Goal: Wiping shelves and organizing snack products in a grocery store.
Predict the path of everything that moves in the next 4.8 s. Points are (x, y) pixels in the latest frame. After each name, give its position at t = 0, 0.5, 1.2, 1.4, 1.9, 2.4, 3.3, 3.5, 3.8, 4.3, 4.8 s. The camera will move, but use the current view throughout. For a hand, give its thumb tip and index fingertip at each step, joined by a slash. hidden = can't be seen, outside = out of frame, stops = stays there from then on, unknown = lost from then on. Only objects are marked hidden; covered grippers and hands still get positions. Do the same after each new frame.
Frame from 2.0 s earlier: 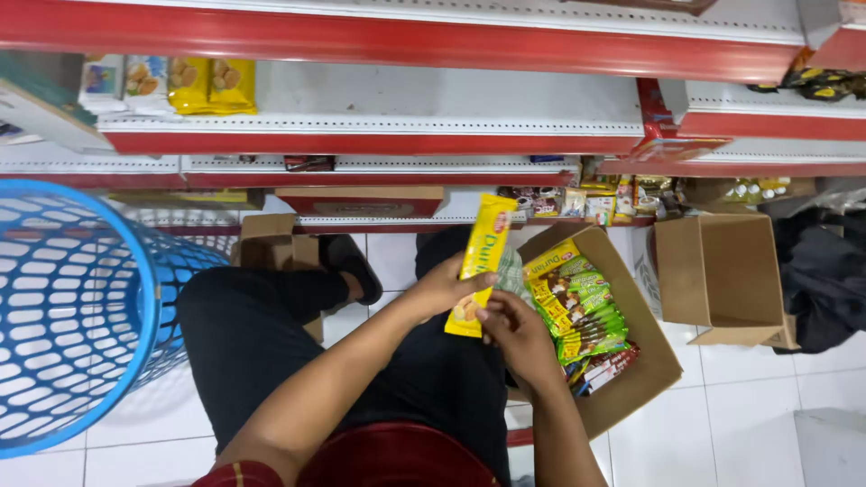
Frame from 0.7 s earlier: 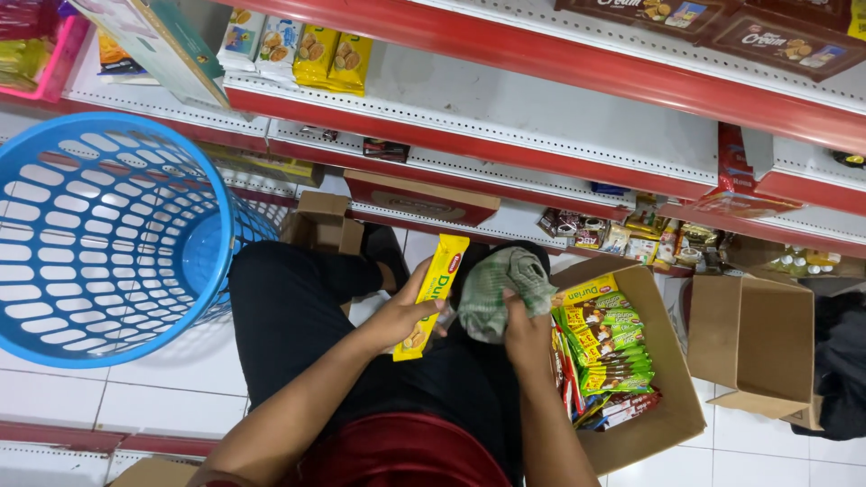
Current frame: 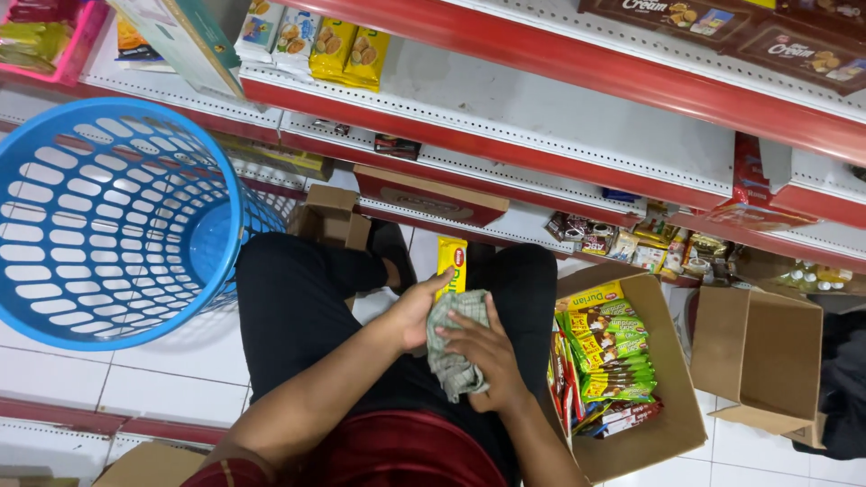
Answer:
green checked cloth: (456, 338) (547, 294) (459, 359) (464, 361) (454, 299) (477, 241) (499, 230) (498, 232) (503, 234) (497, 247) (498, 260)
yellow Durian biscuit pack: (449, 287) (445, 309) (441, 282) (436, 257) (456, 199) (365, 90) (333, 52) (332, 48) (335, 47) (333, 62) (333, 62)
left hand: (449, 267)/(469, 281) (455, 291)/(473, 272) (431, 238)/(471, 257) (428, 220)/(441, 227) (442, 235)/(444, 220) (374, 119)/(368, 115) (335, 54)/(324, 58) (340, 60)/(324, 58) (345, 71)/(322, 57) (430, 139)/(414, 118) (477, 239)/(464, 222)
right hand: (461, 381)/(448, 346) (554, 295)/(549, 278) (464, 370)/(453, 349) (476, 365)/(458, 333) (462, 276)/(453, 260) (489, 213)/(486, 195) (512, 213)/(511, 204) (513, 215)/(511, 205) (517, 217)/(514, 210) (517, 218)/(512, 205) (515, 274)/(529, 246)

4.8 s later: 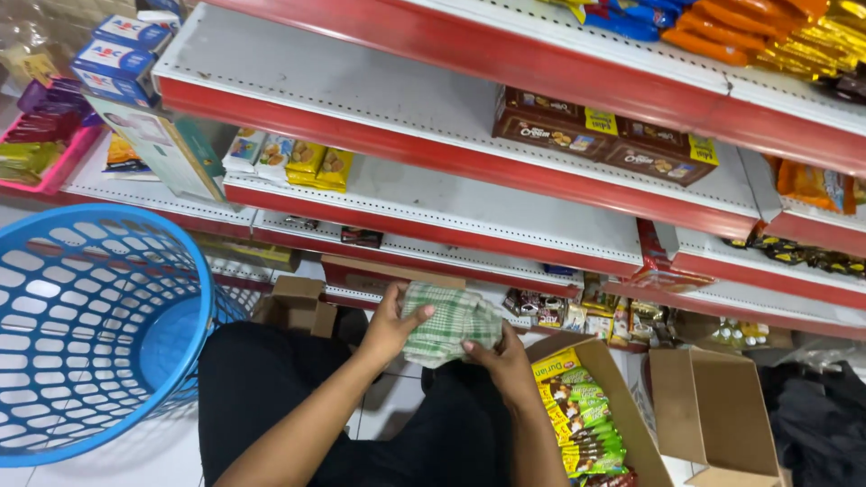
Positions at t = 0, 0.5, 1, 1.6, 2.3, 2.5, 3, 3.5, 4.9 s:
green checked cloth: (449, 325) (519, 374) (556, 341) (556, 341) (543, 380) (522, 402) (453, 398) (491, 344) (402, 359)
yellow Durian biscuit pack: (552, 367) (552, 367) (562, 369) (551, 372) (597, 381) (546, 379) (477, 374) (395, 346) (406, 309)
left hand: (433, 310)/(422, 297) (537, 371)/(532, 337) (544, 362)/(551, 351) (548, 360)/(551, 351) (556, 367)/(559, 353) (545, 404)/(543, 374) (471, 376)/(481, 354) (405, 340)/(404, 318) (366, 295)/(418, 292)
right hand: (469, 340)/(480, 314) (546, 373)/(544, 365) (557, 373)/(552, 374) (541, 375)/(544, 384) (590, 393)/(591, 393) (558, 396)/(556, 385) (500, 374)/(479, 369) (490, 356)/(492, 342) (405, 403)/(397, 360)

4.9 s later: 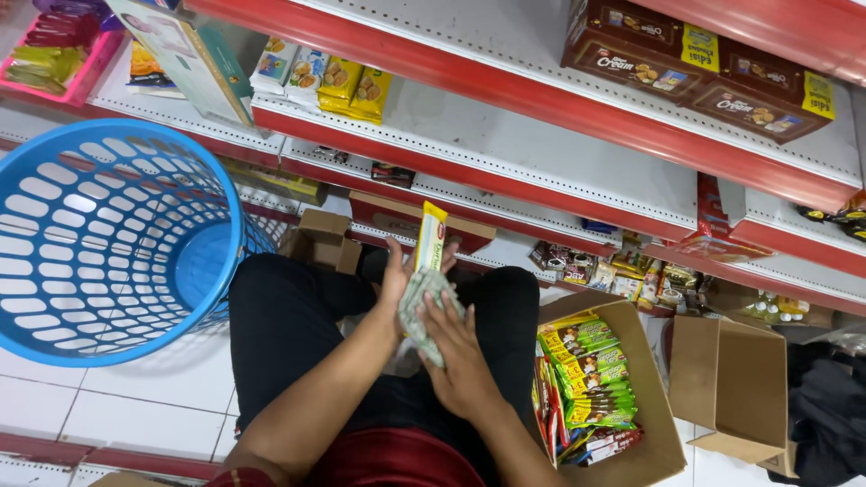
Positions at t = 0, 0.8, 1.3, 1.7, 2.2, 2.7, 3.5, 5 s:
green checked cloth: (425, 310) (428, 297) (482, 275) (484, 276) (484, 277) (491, 282) (552, 321) (548, 307)
yellow Durian biscuit pack: (429, 257) (426, 211) (361, 117) (360, 112) stops
yellow Durian biscuit pack: hidden hidden hidden hidden hidden hidden (615, 340) (559, 325)
left hand: (387, 238)/(442, 239) (421, 251)/(429, 244) (367, 126)/(360, 124) (363, 133)/(356, 134) (355, 119)/(353, 121) (376, 145)/(379, 167) (575, 339)/(572, 319) (576, 321)/(562, 308)
right hand: (423, 354)/(418, 310) (440, 286)/(429, 261) (493, 274)/(492, 260) (496, 275)/(494, 263) (495, 275)/(496, 263) (500, 281)/(502, 272) (546, 331)/(563, 316) (527, 330)/(531, 328)

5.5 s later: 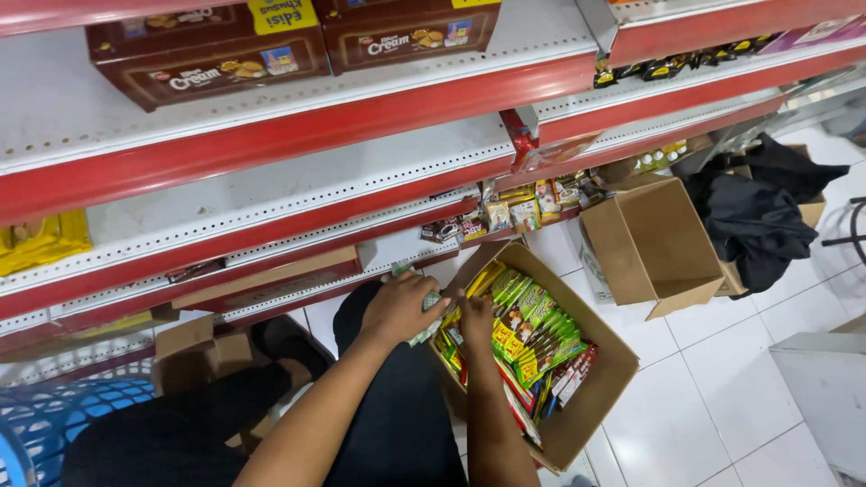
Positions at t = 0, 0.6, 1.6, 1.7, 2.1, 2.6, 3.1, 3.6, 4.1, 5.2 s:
green checked cloth: (425, 306) (377, 395) (316, 374) (306, 353) (237, 420) (319, 355) (267, 427) (294, 461) (179, 429) (334, 337)
yellow Durian biscuit pack: (476, 287) (389, 337) (113, 486) (175, 478) (225, 436) (199, 421) (216, 401) (196, 405) (96, 363) (37, 246)
left hand: (446, 303)/(432, 293) (408, 340)/(413, 320) (141, 468)/(130, 392) (180, 448)/(188, 396) (165, 413)/(259, 365) (191, 395)/(204, 377) (169, 403)/(227, 370) (185, 383)/(219, 351) (107, 383)/(153, 360) (21, 230)/(13, 220)
right hand: (464, 296)/(466, 301) (406, 368)/(413, 327) (317, 378)/(312, 354) (297, 371)/(291, 343) (246, 440)/(218, 404) (318, 361)/(308, 340) (293, 442)/(252, 423) (267, 424)/(267, 427) (142, 409)/(147, 382) (327, 314)/(327, 304)

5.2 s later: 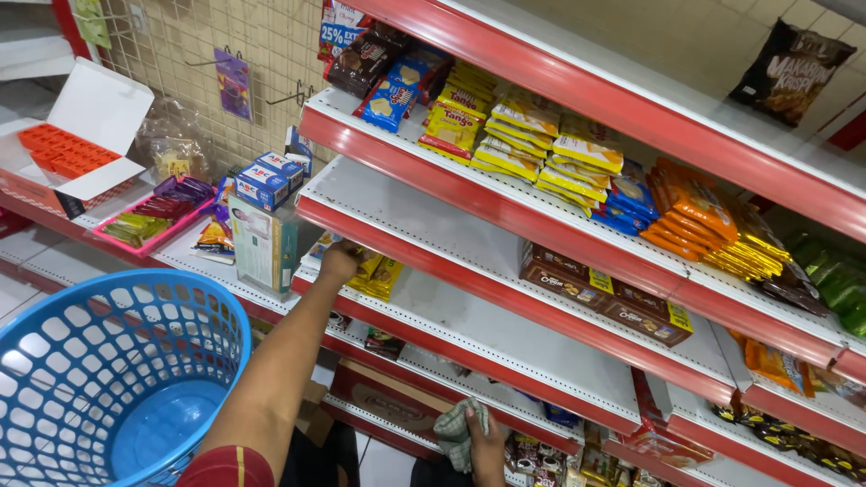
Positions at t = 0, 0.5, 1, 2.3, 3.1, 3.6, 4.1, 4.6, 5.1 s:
green checked cloth: (459, 430) (460, 431) (460, 431) (556, 447) (557, 450) (555, 455) (545, 447) outside (452, 481)
yellow Durian biscuit pack: hidden hidden hidden hidden hidden outside outside (483, 477) (394, 435)
left hand: (367, 253)/(365, 247) (368, 256)/(355, 252) (373, 262)/(359, 261) (536, 454)/(554, 439) (536, 461)/(551, 454) (537, 462)/(551, 456) (542, 467)/(542, 449) (483, 485)/(485, 477) (399, 433)/(403, 429)
right hand: (470, 409)/(466, 404) (471, 409)/(467, 404) (473, 408)/(467, 404) outside outside outside outside (529, 480)/(531, 470) (453, 484)/(456, 468)

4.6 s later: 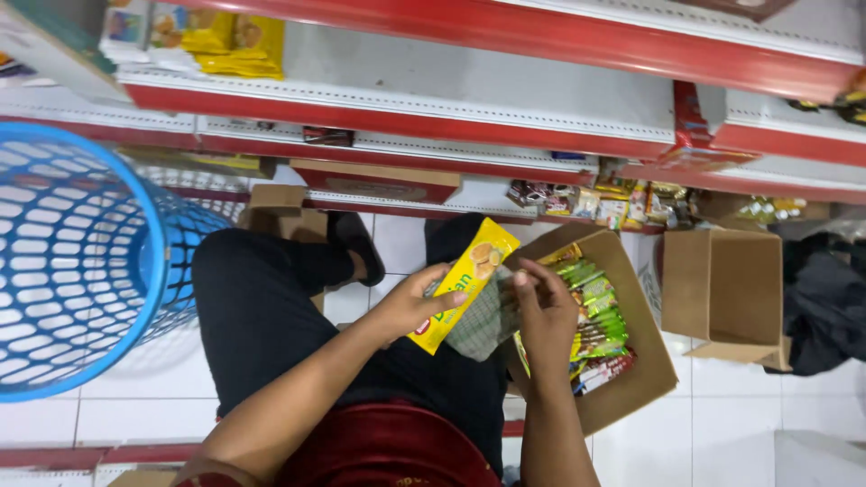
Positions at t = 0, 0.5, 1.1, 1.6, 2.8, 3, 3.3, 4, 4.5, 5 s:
green checked cloth: (484, 317) (436, 287) (360, 287) (438, 257) (387, 311) (385, 311) (381, 289) (451, 209) (465, 228) (465, 234)
yellow Durian biscuit pack: (464, 285) (351, 268) (369, 300) (347, 288) (356, 241) (356, 235) (336, 215) (342, 156) (275, 50) (269, 41)
left hand: (463, 297)/(469, 282) (354, 267)/(363, 257) (336, 261)/(372, 255) (336, 254)/(354, 232) (342, 239)/(347, 216) (364, 271)/(351, 223) (340, 244)/(334, 208) (314, 201)/(313, 184) (276, 66)/(264, 64) (264, 64)/(257, 73)
right hand: (518, 279)/(521, 263) (435, 294)/(438, 274) (380, 318)/(353, 294) (431, 274)/(432, 246) (389, 322)/(384, 302) (385, 320)/(381, 295) (386, 299)/(380, 277) (466, 204)/(459, 188) (476, 221)/(473, 208) (476, 226)/(472, 213)

